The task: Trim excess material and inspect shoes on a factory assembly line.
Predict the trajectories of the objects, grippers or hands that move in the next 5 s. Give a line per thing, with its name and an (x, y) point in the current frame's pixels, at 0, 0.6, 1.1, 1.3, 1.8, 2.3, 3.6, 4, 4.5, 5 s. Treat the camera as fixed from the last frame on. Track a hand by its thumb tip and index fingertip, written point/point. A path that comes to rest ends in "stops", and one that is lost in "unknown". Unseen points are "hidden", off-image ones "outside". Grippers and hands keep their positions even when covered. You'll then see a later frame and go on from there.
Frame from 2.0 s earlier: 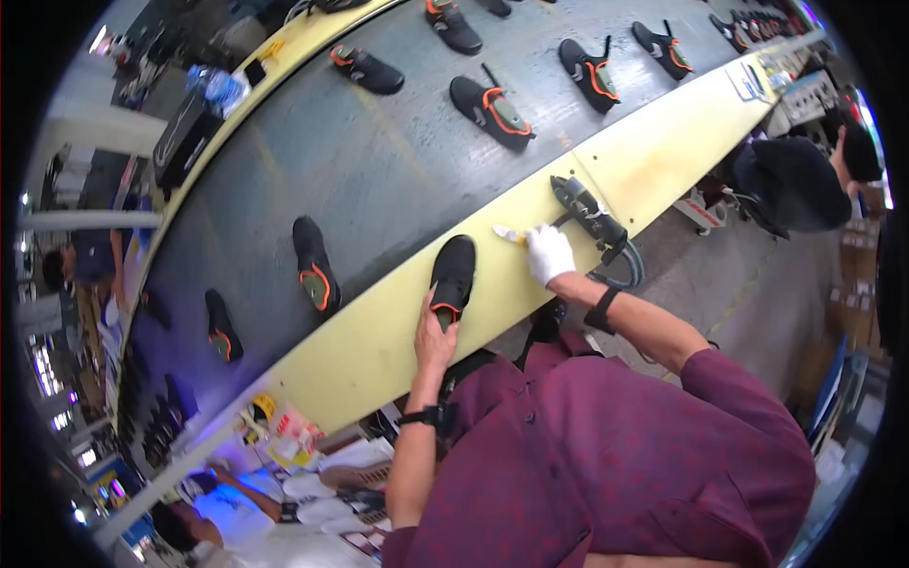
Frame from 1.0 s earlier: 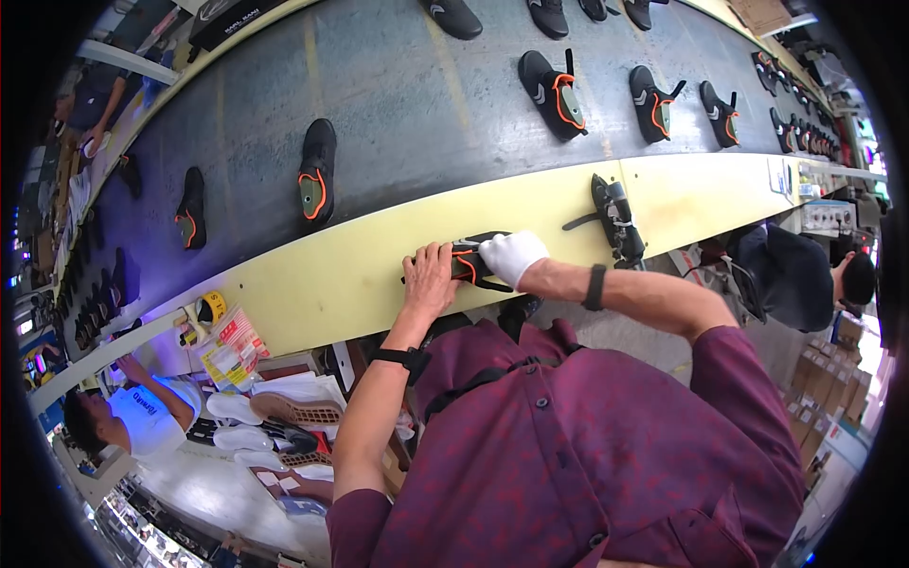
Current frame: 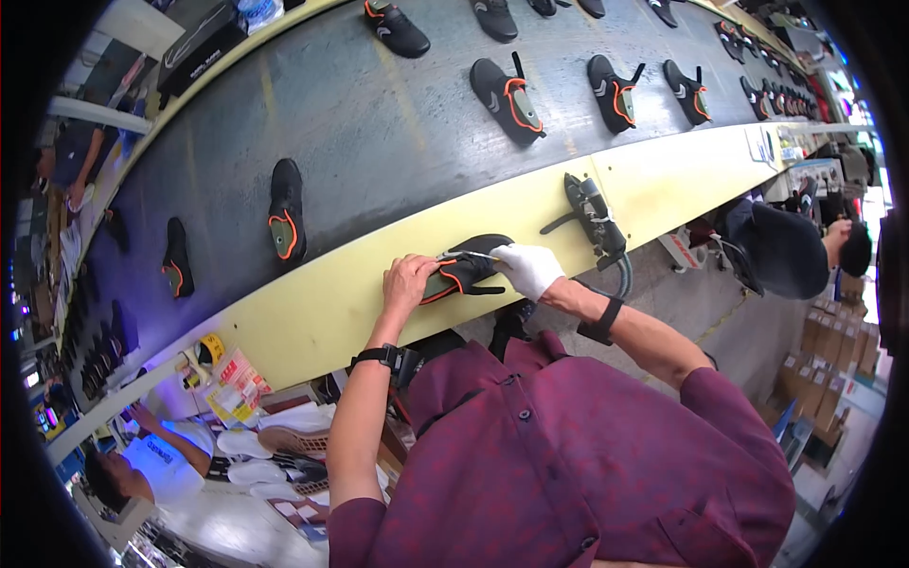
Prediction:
black shoe with orange trim: (460, 268) (462, 267) (462, 267) (451, 267) (453, 265) (455, 269) (468, 256) stops
yellow-handled knife: (486, 257) (465, 267) (533, 223) (532, 234) stops
left hand: (434, 263)/(434, 262) (449, 291)/(432, 270) (456, 280)/(434, 253) (455, 284)/(432, 262) (474, 295)/(466, 287) (481, 295)/(474, 282) (463, 278)/(449, 253) stops
right hand: (499, 269)/(496, 263) (468, 278)/(460, 265) (532, 240)/(536, 222) (478, 262)/(467, 246) (467, 279)/(459, 268) (468, 277)/(464, 266) (495, 289)/(478, 274) (487, 303)/(479, 290) (498, 305)/(480, 282) (491, 307)/(478, 288)

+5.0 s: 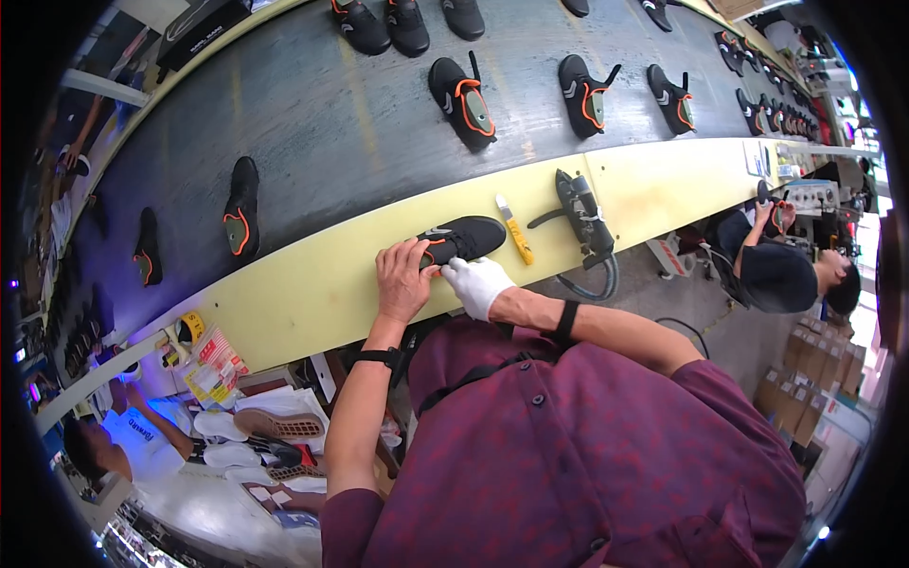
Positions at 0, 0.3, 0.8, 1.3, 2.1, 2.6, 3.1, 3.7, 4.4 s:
yellow-handled knife: (514, 231) (514, 231) (514, 231) (514, 231) (498, 226) hidden hidden hidden (538, 211)
left hand: (433, 268)/(426, 241) (433, 265)/(424, 240) (436, 266)/(424, 241) (442, 265)/(426, 242) (445, 262)/(428, 241) stops
right hand: (465, 298)/(454, 278) (462, 293)/(452, 276) (442, 263)/(433, 250) (441, 253)/(438, 245) (508, 224)/(508, 223) (502, 233)/(500, 227) (499, 239)/(497, 234) (495, 242)/(491, 237) (541, 224)/(545, 222)

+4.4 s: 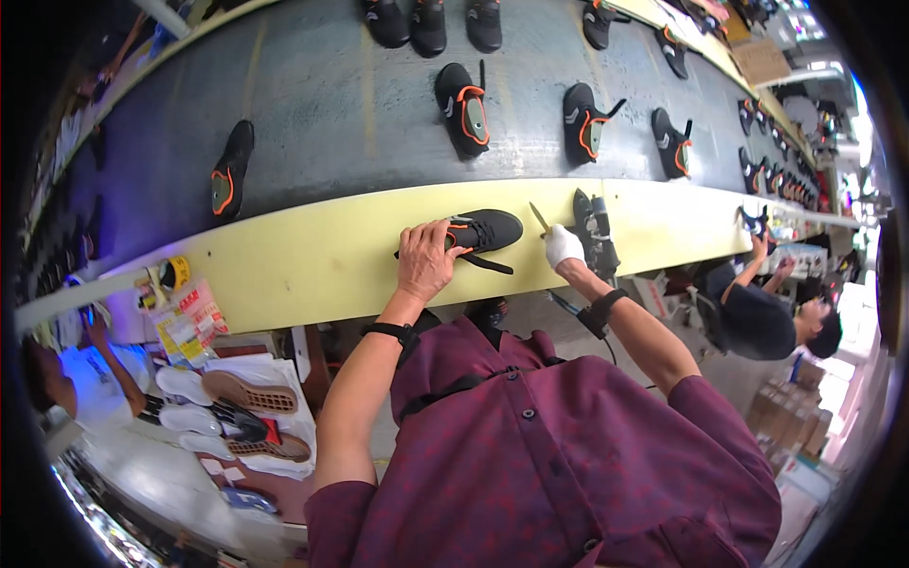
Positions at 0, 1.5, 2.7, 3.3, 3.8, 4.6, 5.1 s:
black shoe with orange trim: (467, 234) (454, 240) (429, 246) (477, 256) (510, 241) (495, 259) (460, 255)
yellow-handled knife: (544, 224) (522, 229) stops
black heat gun with hose: (595, 233) (595, 233) (595, 233) (595, 233) (584, 250) (599, 251) (603, 245)
left hand: (460, 249)/(450, 224) (462, 259)/(442, 224) (409, 265)/(393, 236) (485, 274)/(473, 240) (508, 262)/(498, 217) (496, 279)/(473, 240) (407, 265)/(416, 269)
right hand: (545, 237)/(549, 236) (446, 227)/(443, 225) (446, 264)/(438, 225) (485, 272)/(471, 228) (558, 215)/(566, 212) (563, 227)/(567, 224) (575, 206)/(588, 194)

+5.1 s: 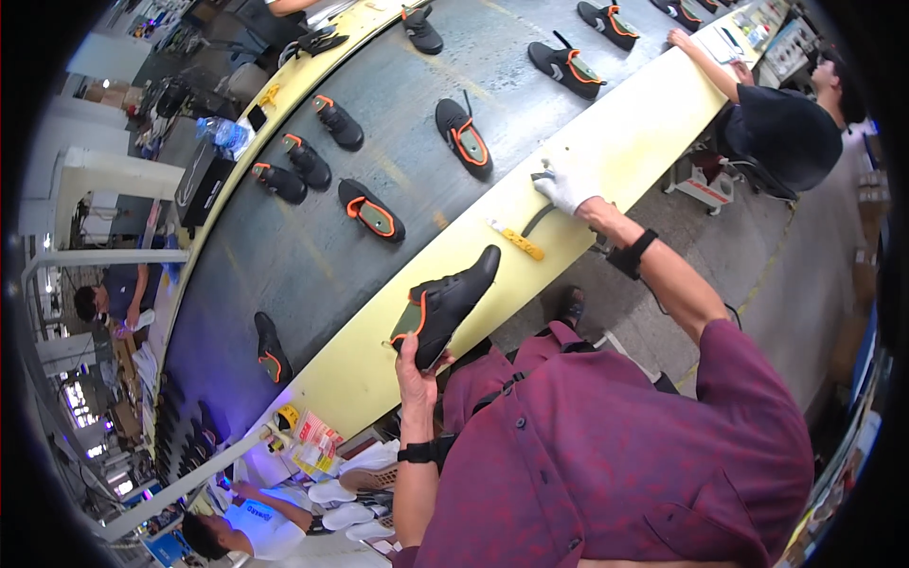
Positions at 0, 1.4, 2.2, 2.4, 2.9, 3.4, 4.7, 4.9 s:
black shoe with orange trim: (446, 304) (319, 293) (295, 299) stops
black shoe with orange trim: (371, 210) (371, 210) (363, 239) (417, 257) (464, 280) (460, 279) (450, 293) (450, 290)
yellow-handled knife: (518, 241) (518, 241) (518, 241) (518, 241) (507, 230) (507, 231) (451, 281) (471, 264)
left hand: (411, 335)/(428, 330) (305, 326)/(313, 314) (387, 278)/(370, 270) (449, 300)/(422, 283) (454, 321)/(432, 292) (459, 318)/(438, 288) (464, 315)/(440, 289) (465, 314)/(441, 286)
right hand: (532, 186)/(542, 164) (429, 258)/(432, 261) (384, 260)/(394, 254) (437, 296)/(451, 270) (515, 241)/(521, 232) (512, 241)/(517, 235) (478, 286)/(481, 283) (477, 284)/(479, 280)

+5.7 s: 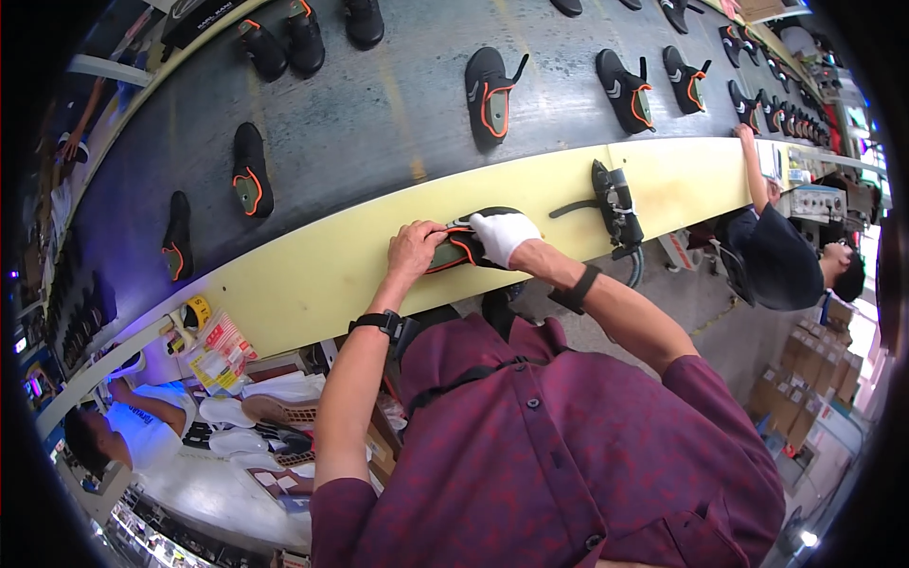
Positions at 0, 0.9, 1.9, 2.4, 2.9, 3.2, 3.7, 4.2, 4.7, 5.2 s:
yellow-handled knife: (474, 224) hidden hidden (515, 211) (515, 211) (515, 211) (514, 208) (473, 224) (481, 218) (513, 206)
left hand: (443, 235)/(441, 231) (428, 229)/(430, 234) (483, 276)/(482, 279) (490, 269)/(488, 269) (440, 277)/(428, 262) (466, 261)/(445, 230) stops
right hand: (479, 241)/(482, 232) (471, 259)/(456, 246) (477, 257)/(465, 245) (471, 255)/(467, 245) (468, 249)/(465, 240) (467, 250)/(458, 237) (520, 219)/(520, 209) (487, 239)/(479, 234) (473, 251)/(465, 247) (525, 218)/(527, 210)

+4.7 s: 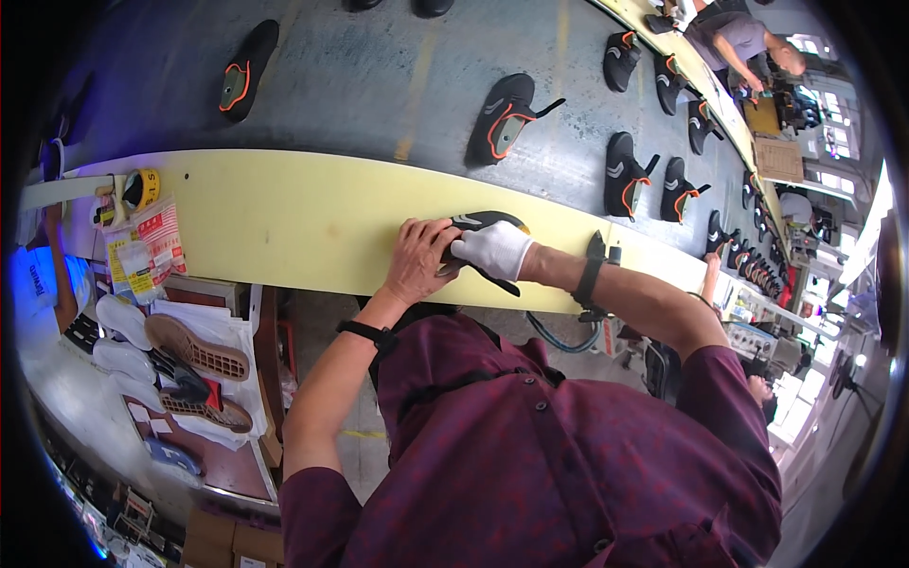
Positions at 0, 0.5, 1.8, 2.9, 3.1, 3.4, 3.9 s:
yellow-handled knife: (494, 230) (522, 234) hidden (463, 208) (451, 207) (452, 206) (532, 231)
left hand: (460, 264)/(459, 230) (460, 258)/(461, 228) (452, 257)/(452, 229) (464, 263)/(457, 235) (466, 267)/(455, 233) (449, 266)/(438, 225) (433, 271)/(442, 223)
right hand: (469, 257)/(464, 250) (528, 249)/(530, 243) (496, 260)/(498, 257) (450, 220)/(459, 219) (443, 224)/(455, 223) (443, 218)/(452, 217) (524, 235)/(534, 227)

